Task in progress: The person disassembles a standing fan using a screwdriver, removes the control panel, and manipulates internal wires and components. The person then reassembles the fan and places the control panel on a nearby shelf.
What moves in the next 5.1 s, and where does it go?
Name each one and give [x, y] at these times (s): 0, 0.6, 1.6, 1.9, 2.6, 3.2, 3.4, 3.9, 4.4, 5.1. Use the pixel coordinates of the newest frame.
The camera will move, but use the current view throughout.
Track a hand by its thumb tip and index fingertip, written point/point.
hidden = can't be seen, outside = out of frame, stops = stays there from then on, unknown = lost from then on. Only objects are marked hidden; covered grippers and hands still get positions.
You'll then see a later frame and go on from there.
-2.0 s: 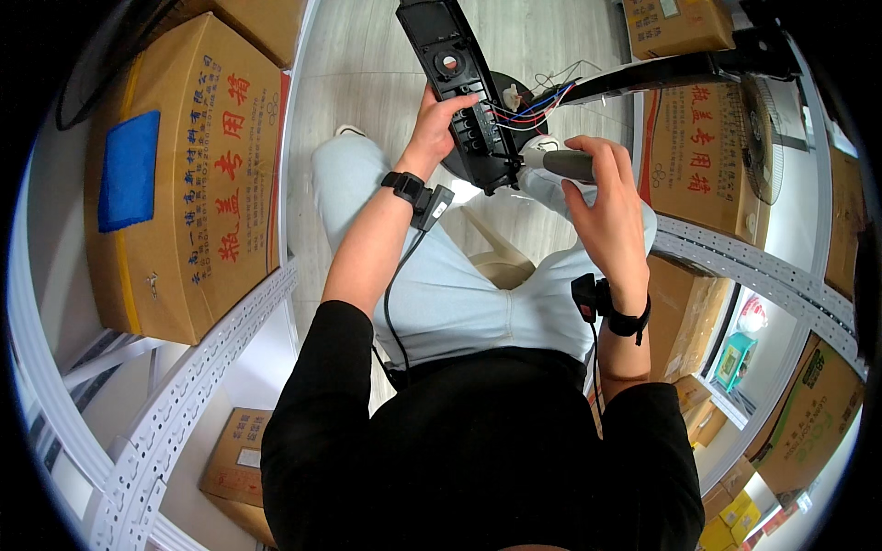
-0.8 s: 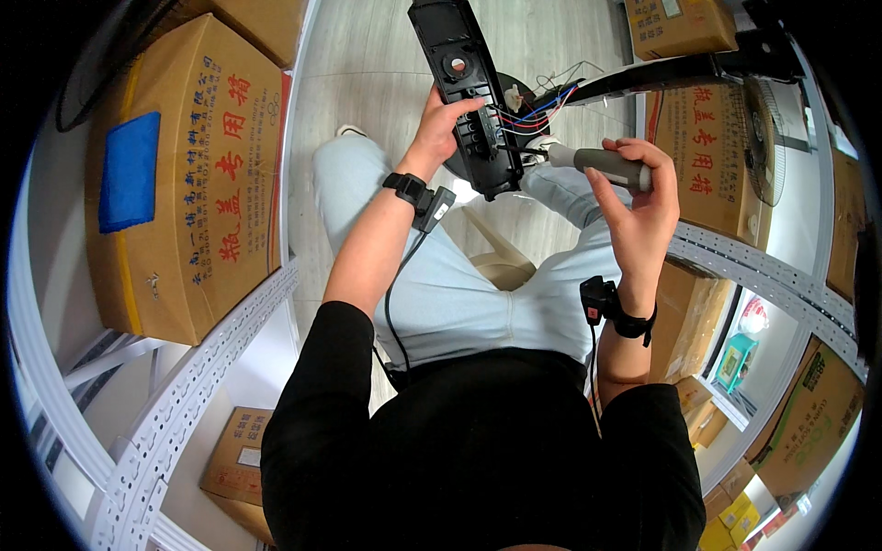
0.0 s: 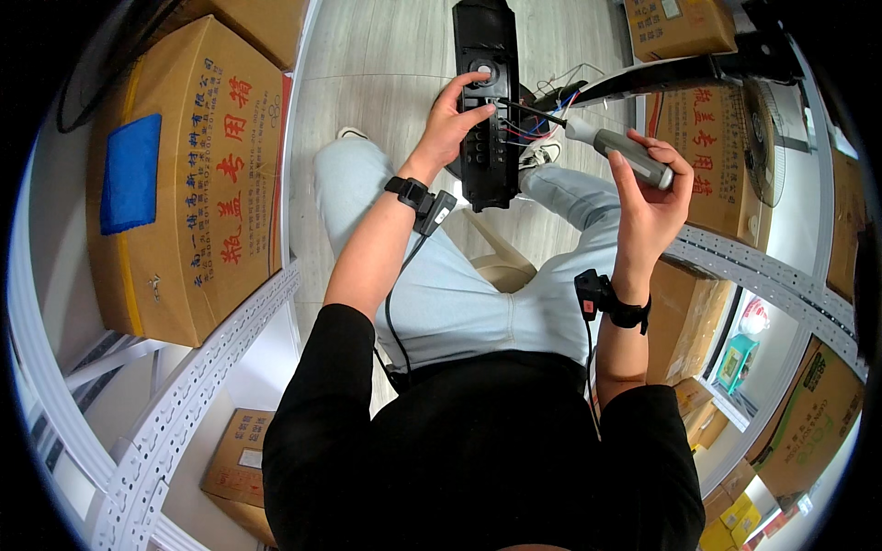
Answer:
black control panel cover: [487, 105] [497, 110] [500, 106] [501, 108] [501, 107] [473, 97] [467, 95] [464, 93] [465, 92] [476, 97]
gray-handled screwdriver: [601, 141] [602, 140] [522, 96] [524, 96] [558, 91] [527, 150] [507, 159] [508, 152] [530, 147] [537, 181]
wired push-button switch assembly: [493, 141] [497, 145] [496, 144] [497, 146] [497, 145] [492, 128] [488, 125] [489, 120] [486, 118] [490, 128]
left hand: [493, 110]/[487, 77] [493, 102]/[498, 101] [496, 102]/[505, 99] [496, 104]/[507, 99] [494, 101]/[503, 90] [476, 96]/[435, 54] [473, 94]/[446, 58] [472, 90]/[456, 65] [466, 87]/[455, 67] [475, 89]/[468, 68]
right hand: [610, 157]/[650, 149] [611, 154]/[655, 145] [499, 99]/[506, 97] [502, 97]/[511, 98] [536, 53]/[538, 52] [507, 152]/[528, 151] [488, 160]/[512, 160] [494, 157]/[514, 153] [506, 145]/[516, 147] [517, 143]/[511, 142]

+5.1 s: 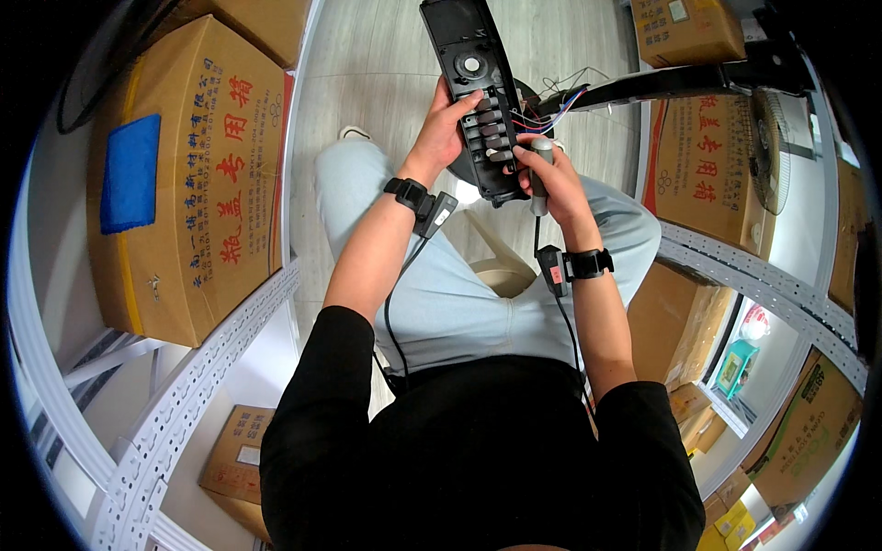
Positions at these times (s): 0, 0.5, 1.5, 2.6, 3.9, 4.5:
gray-handled screwdriver: [539, 186] [531, 160] [529, 163] [532, 159] [571, 154] [538, 152]
wired push-button switch assembly: [492, 131] [496, 131] [498, 130] [503, 136] [550, 114] [522, 126]
left hand: [477, 91]/[471, 70] [484, 96]/[476, 71] [485, 96]/[476, 71] [494, 102]/[484, 70] [456, 78]/[463, 71] [445, 76]/[456, 73]
right hand: [519, 147]/[514, 145] [499, 148]/[513, 152] [495, 162]/[506, 146] [504, 142]/[509, 151] [540, 143]/[553, 133] [518, 151]/[535, 134]

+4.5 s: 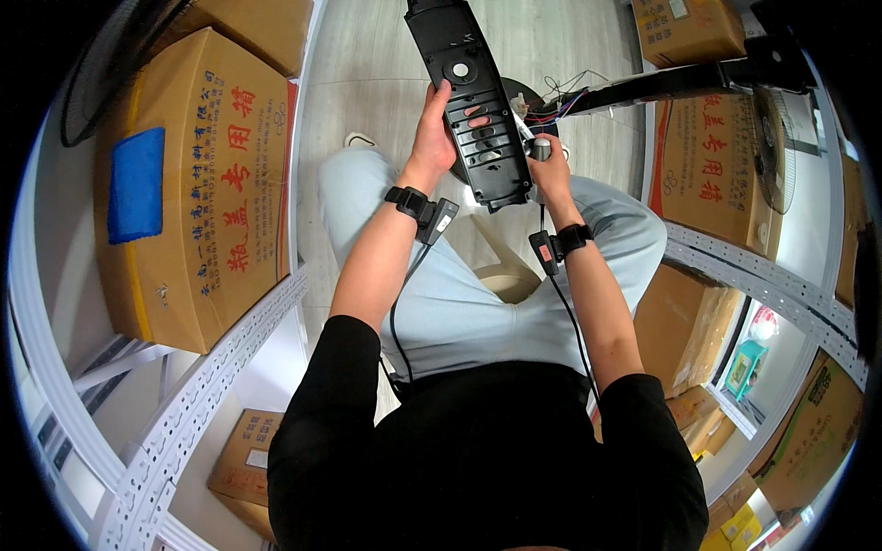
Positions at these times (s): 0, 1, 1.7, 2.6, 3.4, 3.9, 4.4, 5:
black control panel cover: [470, 105] [230, 160] [153, 183] [155, 198] stops
gray-handled screwdriver: [542, 156] [613, 193] [620, 189] [590, 187] [596, 188] [600, 188] [603, 188] [839, 172]
black standing fan: [678, 81] [678, 81] [678, 81] [678, 81] [695, 67] [698, 75] [669, 72] [622, 25]
left hand: [445, 82]/[455, 79] [185, 170]/[215, 147] [140, 191]/[135, 187] [728, 43]/outside unknown
right hand: [521, 155]/[538, 138] [660, 187]/[635, 179] [657, 201]/[640, 192] [621, 199]/[610, 193] [623, 203]/[614, 195] [626, 205]/[615, 196] [634, 204]/[625, 195] unknown

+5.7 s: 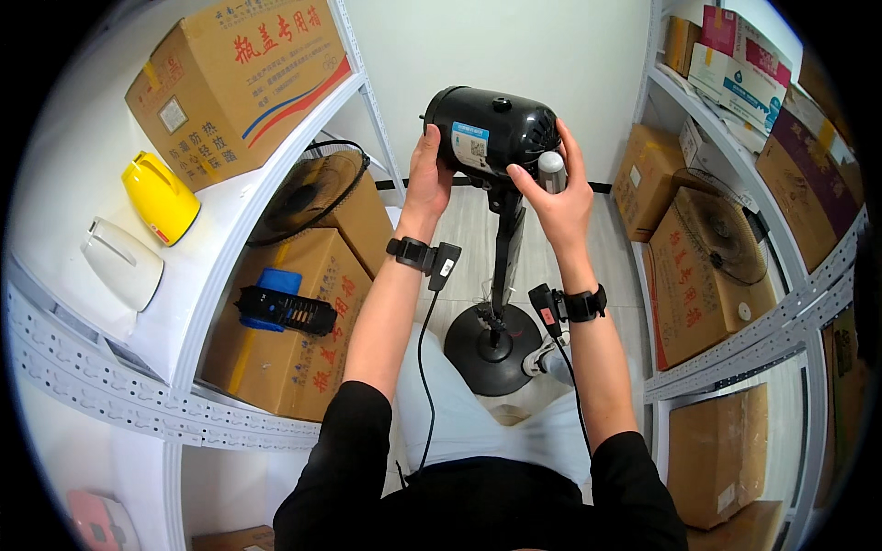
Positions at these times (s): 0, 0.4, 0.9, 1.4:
gray-handled screwdriver: [551, 175] [553, 184] [526, 265] [518, 259]
left hand: [424, 127]/[452, 116] [438, 153]/[452, 134] [516, 226]/[518, 191] [518, 228]/[523, 207]
right hand: [510, 169]/[554, 124] [518, 181]/[557, 141] [505, 263]/[524, 244] [499, 259]/[515, 248]

